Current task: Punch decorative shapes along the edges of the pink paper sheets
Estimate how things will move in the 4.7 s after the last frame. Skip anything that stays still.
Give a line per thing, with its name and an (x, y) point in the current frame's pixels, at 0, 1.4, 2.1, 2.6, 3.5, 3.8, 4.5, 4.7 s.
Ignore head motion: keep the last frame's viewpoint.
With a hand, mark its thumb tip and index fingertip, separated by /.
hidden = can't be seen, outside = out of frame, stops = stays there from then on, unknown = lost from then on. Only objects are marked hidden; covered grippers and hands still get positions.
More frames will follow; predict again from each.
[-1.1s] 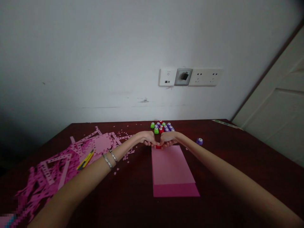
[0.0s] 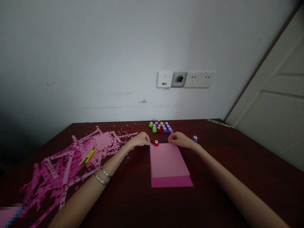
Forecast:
light pink paper sheet: (168, 159) (169, 166) stops
red craft punch: (156, 143) (156, 143) (157, 143) (156, 144) (195, 145) (199, 146) stops
left hand: (151, 145)/(150, 146) (152, 151)/(149, 149) (151, 140)/(149, 142) (150, 139)/(148, 142) (151, 139)/(148, 141) (150, 139)/(148, 142) (150, 139)/(147, 142) (151, 136)/(149, 139)
right hand: (171, 142)/(169, 143) (169, 149)/(170, 147) (158, 147)/(155, 143) (157, 146)/(155, 143) (196, 147)/(194, 144) (201, 148)/(198, 145) (170, 139)/(170, 141) (171, 139)/(171, 140)

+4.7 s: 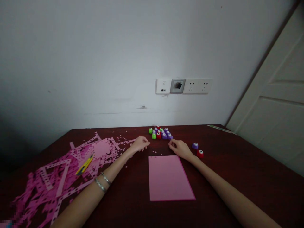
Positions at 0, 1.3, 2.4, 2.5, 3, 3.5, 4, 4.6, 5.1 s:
light pink paper sheet: (169, 177) (169, 177) (169, 177) (169, 177) (169, 177) (169, 176) (169, 175) (168, 172) (167, 171)
green craft punch: (154, 136) (156, 145) (157, 149) stops
left hand: (150, 143)/(148, 145) (154, 147)/(157, 143) (153, 149)/(161, 147) (153, 150)/(160, 147) (152, 150)/(152, 149) (151, 161)/(149, 157) (151, 162)/(149, 157) (149, 155)/(148, 156) (149, 154)/(148, 155)
right hand: (171, 145)/(171, 147) (172, 144)/(172, 146) (172, 144)/(172, 146) (172, 144)/(172, 146) (173, 151)/(171, 150) (175, 160)/(175, 157) (173, 157)/(175, 156) (172, 152)/(172, 154) (171, 151)/(172, 153)

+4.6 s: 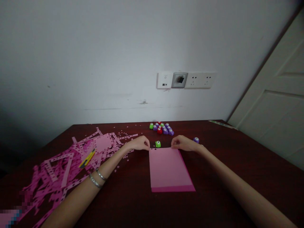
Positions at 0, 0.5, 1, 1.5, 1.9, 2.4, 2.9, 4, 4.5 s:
left hand: (150, 150)/(149, 151) (150, 149)/(149, 150) (150, 147)/(149, 148) (149, 146)/(148, 147) (151, 139)/(147, 143) (159, 140)/(153, 144) (160, 145)/(155, 146) (154, 145)/(154, 146) unknown
right hand: (173, 147)/(173, 149) (172, 146)/(172, 148) (170, 143)/(171, 145) (171, 142)/(171, 144) (169, 138)/(171, 141) (157, 141)/(165, 146) (158, 144)/(162, 147) (156, 143)/(157, 145) (157, 144)/(157, 145)

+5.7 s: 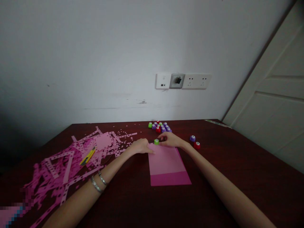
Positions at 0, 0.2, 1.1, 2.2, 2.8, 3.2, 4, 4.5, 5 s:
light pink paper sheet: (165, 158) (165, 158) (165, 158) (164, 158) (167, 163) stops
green craft punch: (156, 142) (156, 142) (157, 140) (186, 141) stops
left hand: (155, 153)/(146, 152) (156, 155)/(146, 153) (155, 156)/(146, 154) (155, 156)/(145, 153) (157, 160)/(149, 155) (158, 156)/(150, 154) (156, 133)/(157, 128) (159, 133)/(158, 130) (160, 133)/(158, 132)
right hand: (160, 144)/(158, 140) (159, 144)/(157, 141) (158, 142)/(156, 140) (186, 142)/(188, 141) (174, 143)/(178, 147) (173, 145)/(177, 151) (174, 143)/(180, 149) stops

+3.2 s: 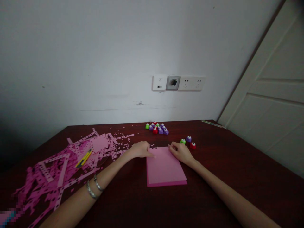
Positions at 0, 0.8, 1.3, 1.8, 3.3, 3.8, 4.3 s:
red craft punch: (155, 131) (155, 131) (155, 131) (156, 131) (155, 139) (155, 140) (157, 138)
left hand: (155, 157)/(147, 155) (153, 134)/(154, 130) (156, 134)/(155, 131) (157, 134)/(155, 133) (156, 143)/(153, 141) (157, 143)/(154, 142) (158, 139)/(157, 141)
right hand: (170, 146)/(174, 152) (171, 144)/(176, 149) (171, 144)/(175, 149) (171, 144)/(175, 149) (161, 140)/(159, 138) (158, 142)/(155, 142) (158, 141)/(156, 140)

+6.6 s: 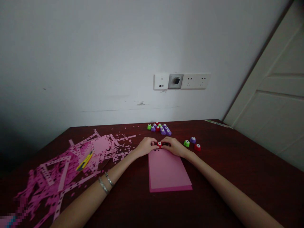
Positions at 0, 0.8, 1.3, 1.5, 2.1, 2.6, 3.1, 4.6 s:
light pink paper sheet: (168, 167) (168, 167) (167, 167) (166, 166) (166, 165) (165, 165) (166, 163) (165, 162)
left hand: (159, 147)/(159, 145) (154, 154)/(151, 151) (152, 152)/(150, 151) (151, 151)/(149, 151) (151, 150)/(149, 150) (151, 148)/(147, 150) stops
right hand: (162, 146)/(159, 145) (169, 151)/(169, 149) (170, 149)/(170, 150) (170, 148)/(170, 149) (169, 147)/(169, 149) (170, 146)/(169, 148) (170, 145)/(168, 146) (169, 143)/(167, 146)

